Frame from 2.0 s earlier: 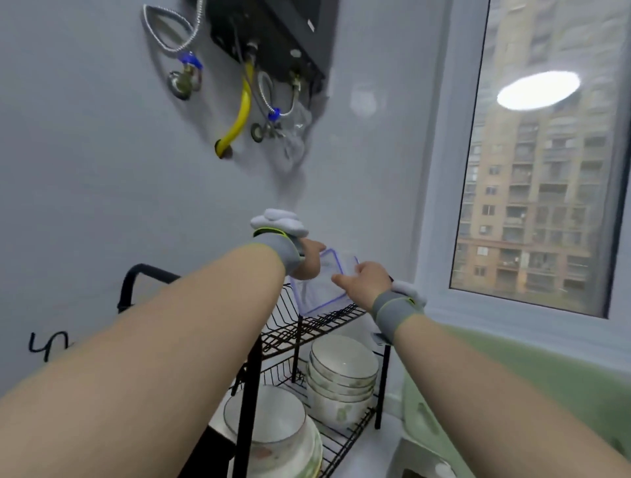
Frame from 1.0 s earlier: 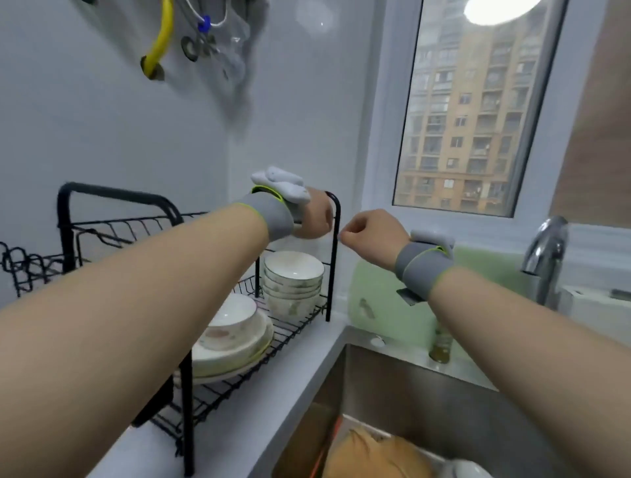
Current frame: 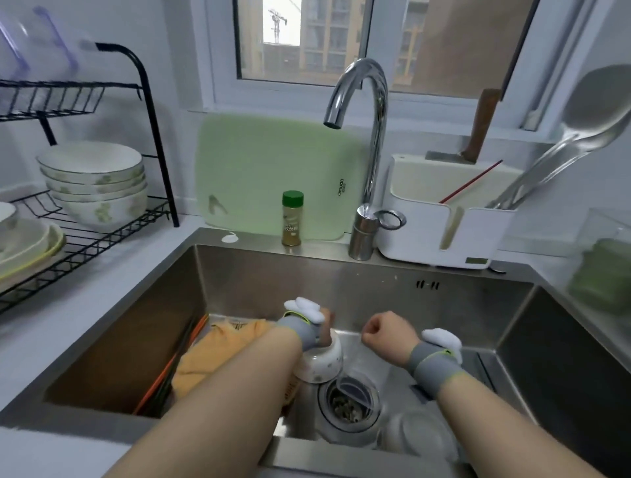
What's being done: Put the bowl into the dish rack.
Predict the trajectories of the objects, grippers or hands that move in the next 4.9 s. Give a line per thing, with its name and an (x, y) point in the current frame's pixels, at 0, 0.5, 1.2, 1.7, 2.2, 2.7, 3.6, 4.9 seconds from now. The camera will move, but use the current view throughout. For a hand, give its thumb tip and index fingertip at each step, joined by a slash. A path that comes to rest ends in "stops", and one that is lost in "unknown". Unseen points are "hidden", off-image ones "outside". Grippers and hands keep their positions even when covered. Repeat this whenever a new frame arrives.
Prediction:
white bowl with red rim: (319, 359) (320, 358) (326, 357) (308, 336) (310, 308) (339, 295) (21, 161) outside
left hand: (326, 335)/(321, 314) (332, 356)/(321, 326) (320, 364)/(337, 323) (321, 358)/(313, 311) (317, 305)/(311, 291) (319, 278)/(332, 297) outside (16, 228)/outside
right hand: (364, 334)/(361, 341) (348, 349)/(355, 354) (356, 343)/(361, 347) (354, 345)/(361, 354) (349, 317)/(358, 317) (369, 318)/(358, 312) (74, 159)/(53, 159) (55, 210)/(51, 226)

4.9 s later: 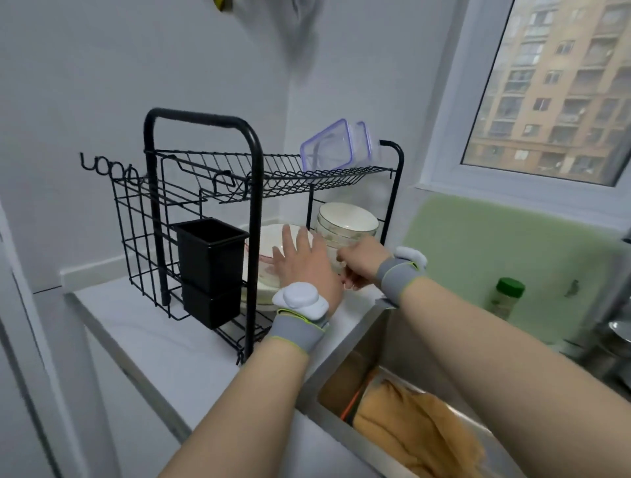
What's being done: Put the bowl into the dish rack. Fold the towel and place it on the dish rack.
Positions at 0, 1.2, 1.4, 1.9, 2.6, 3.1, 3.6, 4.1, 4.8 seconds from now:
orange towel: (416, 429) (441, 461) (438, 460) (452, 427) (555, 366) outside outside outside outside
left hand: (328, 266)/(314, 227) (446, 414)/(442, 401) (424, 429)/(427, 413) (471, 372)/(472, 372) (436, 302)/(425, 310) (493, 238)/(510, 250) (564, 200)/(600, 201) (581, 216)/(607, 228) (529, 221)/(541, 234)
right hand: (341, 256)/(341, 268) (505, 428)/(510, 447) (507, 426)/(519, 446) (452, 427)/(460, 390) outside outside outside outside outside

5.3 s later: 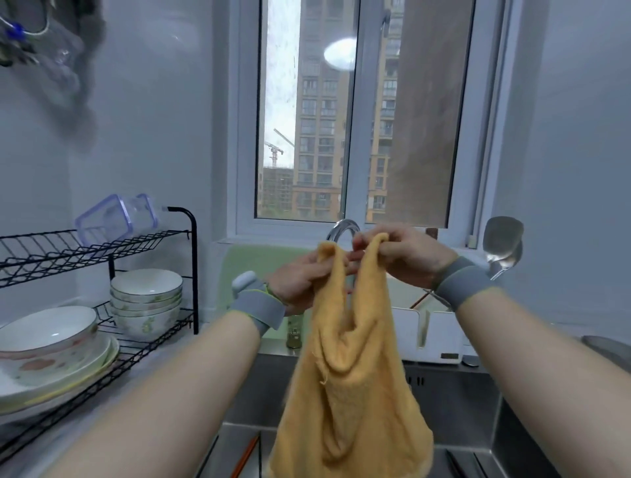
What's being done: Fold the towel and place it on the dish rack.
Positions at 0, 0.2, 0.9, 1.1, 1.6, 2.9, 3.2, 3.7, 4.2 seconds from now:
orange towel: (350, 379) (348, 372) (325, 346) (333, 352) (350, 352) (356, 364) (352, 352) (342, 342) (354, 345)
left hand: (352, 267)/(352, 264) (348, 259)/(360, 269) (322, 244)/(335, 251) (310, 248)/(320, 256) (317, 252)/(325, 256) (309, 304)/(289, 282) (315, 310)/(313, 284) (306, 308)/(300, 309) (335, 347)/(342, 341)
right hand: (367, 255)/(361, 248) (350, 253)/(346, 246) (353, 322)/(351, 314) (376, 284)/(384, 287) (389, 250)/(378, 253) (364, 303)/(358, 296) (374, 313)/(385, 289) (367, 292)/(361, 293) (391, 281)/(373, 295)

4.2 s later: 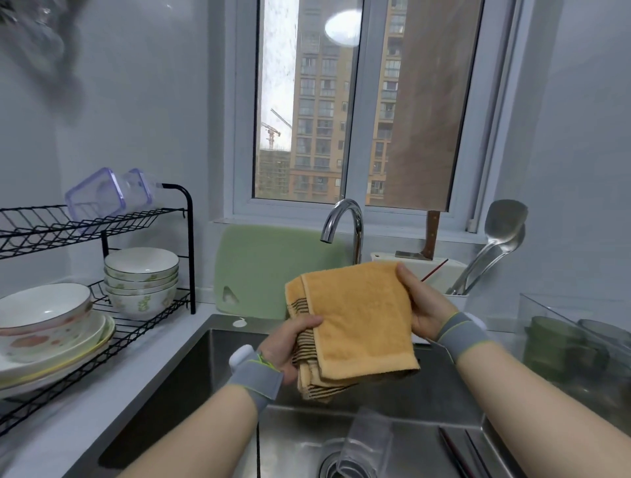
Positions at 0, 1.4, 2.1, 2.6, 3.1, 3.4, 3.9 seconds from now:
orange towel: (353, 325) (258, 237) outside outside outside outside outside
left hand: (335, 327)/(342, 322) (211, 225)/(201, 208) outside outside outside outside outside
right hand: (392, 262)/(373, 276) (288, 238)/(287, 214) outside outside outside outside outside

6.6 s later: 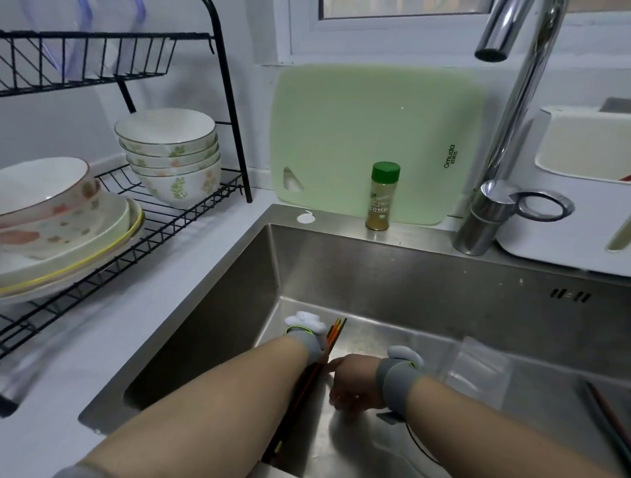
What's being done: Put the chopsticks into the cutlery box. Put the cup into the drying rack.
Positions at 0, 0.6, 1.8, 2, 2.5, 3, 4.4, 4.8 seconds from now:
bunch of orange and dark chopsticks: (311, 379) (322, 361) outside outside outside outside outside outside
clear rectangular plastic container: (477, 373) (477, 373) (477, 373) (477, 373) (477, 373) (477, 373) (477, 373) (496, 368)
left hand: (323, 354)/(313, 332) (343, 345)/(334, 349) outside (593, 147)/(615, 124) (579, 173)/(597, 153) (610, 177)/(616, 152) (446, 364)/(433, 378) (500, 378)/(463, 371)
right hand: (340, 399)/(329, 386) (366, 338)/(369, 357) outside outside outside outside (515, 412)/(515, 368) (489, 369)/(504, 353)

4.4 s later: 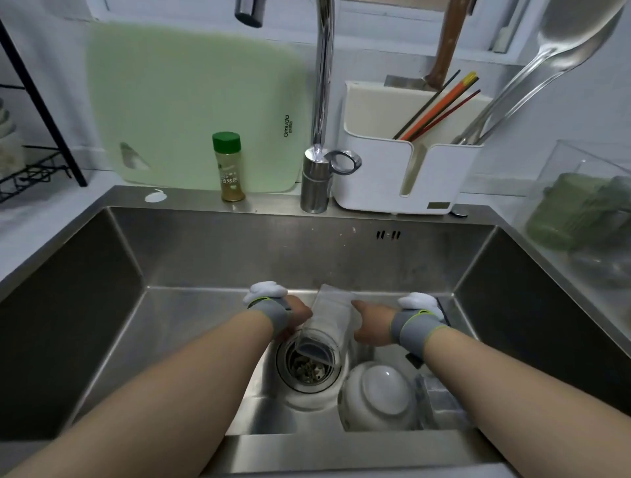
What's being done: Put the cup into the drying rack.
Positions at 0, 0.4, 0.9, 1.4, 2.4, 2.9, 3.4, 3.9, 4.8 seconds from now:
clear rectangular plastic container: (326, 323) (337, 301) (348, 271) (436, 278) (387, 312) (399, 337) (510, 382) (510, 382) hidden
clear glass cup: (441, 399) (441, 399) (441, 399) (441, 399) (458, 381) (471, 356) (507, 306) outside outside
left hand: (308, 311)/(300, 325) (344, 309)/(322, 313) (365, 287)/(375, 289) (397, 266)/(411, 275) (360, 304)/(356, 308) (391, 324)/(366, 289) (469, 339)/(463, 293) outside outside
right hand: (355, 332)/(358, 300) (333, 304)/(349, 290) (355, 269)/(351, 278) (428, 259)/(413, 278) (472, 351)/(477, 356) (464, 325)/(480, 330) (476, 277)/(499, 267) outside outside

